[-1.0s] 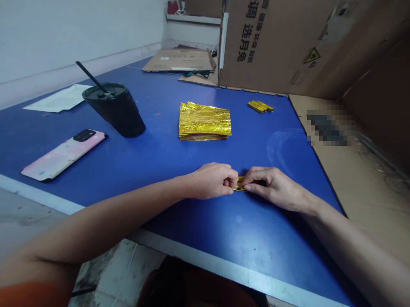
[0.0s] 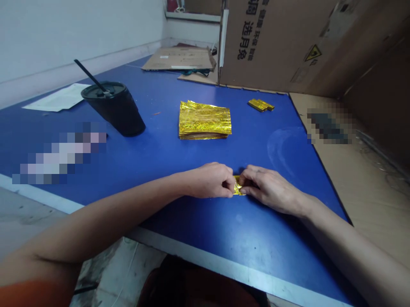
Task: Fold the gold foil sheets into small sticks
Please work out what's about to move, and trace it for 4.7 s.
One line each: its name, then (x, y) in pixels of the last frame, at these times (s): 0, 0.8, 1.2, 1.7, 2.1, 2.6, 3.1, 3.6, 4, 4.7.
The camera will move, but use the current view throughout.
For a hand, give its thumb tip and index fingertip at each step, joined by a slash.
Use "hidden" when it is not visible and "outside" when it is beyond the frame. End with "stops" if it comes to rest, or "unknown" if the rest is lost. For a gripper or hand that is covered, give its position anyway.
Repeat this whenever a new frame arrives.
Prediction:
left hand: (231, 194)/(230, 198) (231, 193)/(234, 194) (231, 194)/(231, 192) (233, 198)/(234, 193) (232, 186)/(232, 192) (231, 183)/(236, 182) (228, 181)/(233, 181) (228, 180)/(232, 178) (235, 196)/(247, 187) (239, 211)/(238, 192)
right hand: (243, 188)/(243, 189) (245, 188)/(244, 190) (246, 190)/(241, 194) (247, 195)/(242, 201) (249, 191)/(240, 192) (250, 181)/(243, 187) (250, 180)/(244, 185) (248, 179)/(242, 177) (248, 174)/(241, 171) (246, 175)/(241, 171)

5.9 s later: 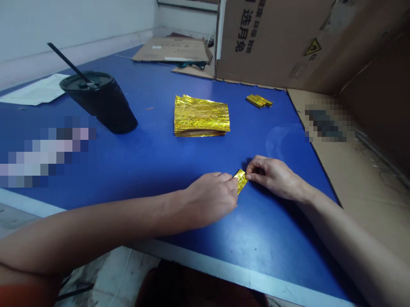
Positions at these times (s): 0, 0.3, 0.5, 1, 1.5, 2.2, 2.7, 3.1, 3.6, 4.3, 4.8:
folded gold foil strip: (239, 182) (238, 182) (237, 182) (235, 182) (234, 185) (234, 184) (234, 183) (233, 183) (235, 183) (231, 188) (237, 181)
left hand: (235, 202)/(235, 195) (235, 201)/(239, 191) (233, 202)/(237, 191) (232, 202)/(237, 190) (228, 225)/(232, 199) (233, 225)/(234, 199) (233, 227)/(233, 200) (234, 230)/(235, 200) (234, 226)/(236, 200) (232, 241)/(234, 202) (248, 239)/(244, 194)
right hand: (250, 175)/(249, 176) (249, 175)/(249, 176) (248, 175)/(249, 175) (247, 181)/(235, 175) (247, 181)/(235, 174) (241, 176)/(238, 174) (245, 173)/(246, 177) (242, 172)/(246, 177) (250, 167)/(246, 165) (238, 206)/(230, 173) (242, 178)/(231, 165)

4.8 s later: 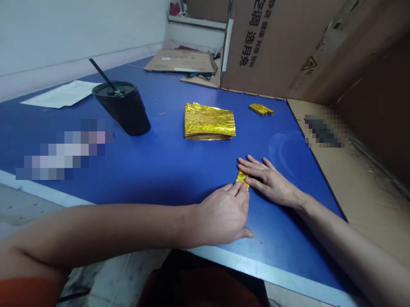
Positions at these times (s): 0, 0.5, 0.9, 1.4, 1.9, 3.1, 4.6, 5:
folded gold foil strip: (242, 181) (242, 178) (242, 177) (242, 182) (244, 180) (246, 181) (255, 178) (249, 173)
left hand: (253, 235)/(249, 193) (254, 236)/(249, 195) (257, 236)/(242, 207) (231, 206)/(229, 199) (233, 189)/(236, 191) (243, 230)/(248, 193) (259, 215)/(258, 171) (252, 210)/(247, 168)
right hand: (246, 179)/(236, 167) (245, 165)/(237, 155) (248, 160)/(241, 152) (253, 189)/(244, 180) (252, 182)/(245, 181) (258, 189)/(245, 178) (252, 202)/(253, 171) (251, 201)/(253, 171)

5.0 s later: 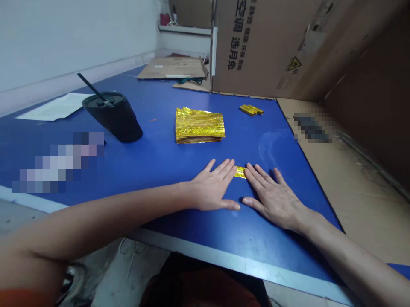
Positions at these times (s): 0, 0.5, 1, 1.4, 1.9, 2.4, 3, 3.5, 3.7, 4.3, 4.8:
left hand: (242, 208)/(237, 168) (243, 247)/(239, 186) (243, 243)/(239, 185) (227, 218)/(233, 179) (269, 224)/(260, 172) (230, 215)/(232, 174) (234, 224)/(234, 176) (231, 216)/(231, 176) (227, 198)/(230, 170) (232, 203)/(232, 167) (229, 177)/(226, 172)
right hand: (242, 200)/(244, 171) (244, 187)/(241, 162) (237, 203)/(232, 169) (242, 200)/(239, 167) (240, 202)/(239, 170) (239, 201)/(239, 168) (222, 200)/(223, 165) (242, 195)/(241, 167) (239, 198)/(240, 167) (238, 197)/(241, 167) (247, 175)/(241, 172)

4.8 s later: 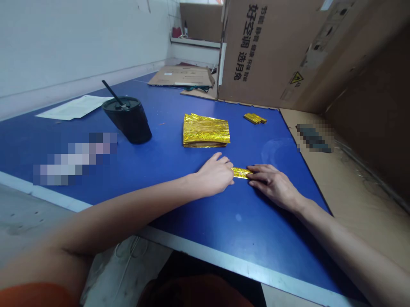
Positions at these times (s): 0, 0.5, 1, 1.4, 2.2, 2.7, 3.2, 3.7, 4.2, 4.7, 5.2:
folded gold foil strip: (240, 173) (242, 172) (239, 173) (240, 174) (242, 171) (245, 178) (247, 180) (246, 180) (243, 173) (239, 168) (240, 167)
left hand: (233, 181)/(230, 176) (232, 173)/(228, 175) (234, 174)/(231, 172) (235, 175)/(231, 176) (235, 168)/(236, 171) (241, 177)/(240, 177) (244, 179)/(240, 181) (243, 176)/(240, 183) (238, 166)/(233, 173) (233, 164)/(237, 164) (251, 173)/(244, 173)
right hand: (251, 180)/(245, 176) (251, 174)/(247, 176) (250, 172)/(249, 176) (248, 173)/(247, 175) (246, 177)/(248, 176) (246, 181)/(254, 190) (245, 184)/(254, 193) (243, 185)/(253, 193) (249, 178)/(254, 190) (248, 175)/(247, 180) (248, 176)/(251, 187)

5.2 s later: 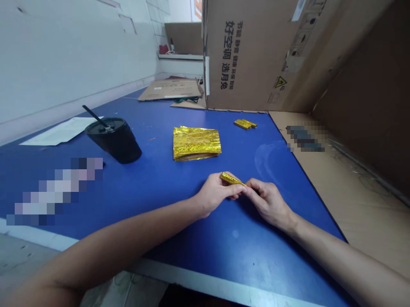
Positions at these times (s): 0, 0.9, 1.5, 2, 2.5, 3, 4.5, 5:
folded gold foil strip: (233, 179) (241, 178) (243, 186) (244, 193) (245, 180) (242, 189) (243, 173) (244, 176)
left hand: (244, 185)/(238, 185) (237, 183)/(230, 186) (244, 192)/(238, 196) (247, 187)/(243, 196) (239, 178)/(237, 187) (243, 187)/(235, 194) unknown
right hand: (242, 188)/(246, 198) (251, 173)/(257, 189) (250, 175)/(258, 190) (246, 181)/(244, 198) (253, 174)/(256, 192) (243, 186)/(246, 198) (253, 173)/(257, 189) (253, 177)/(257, 190)

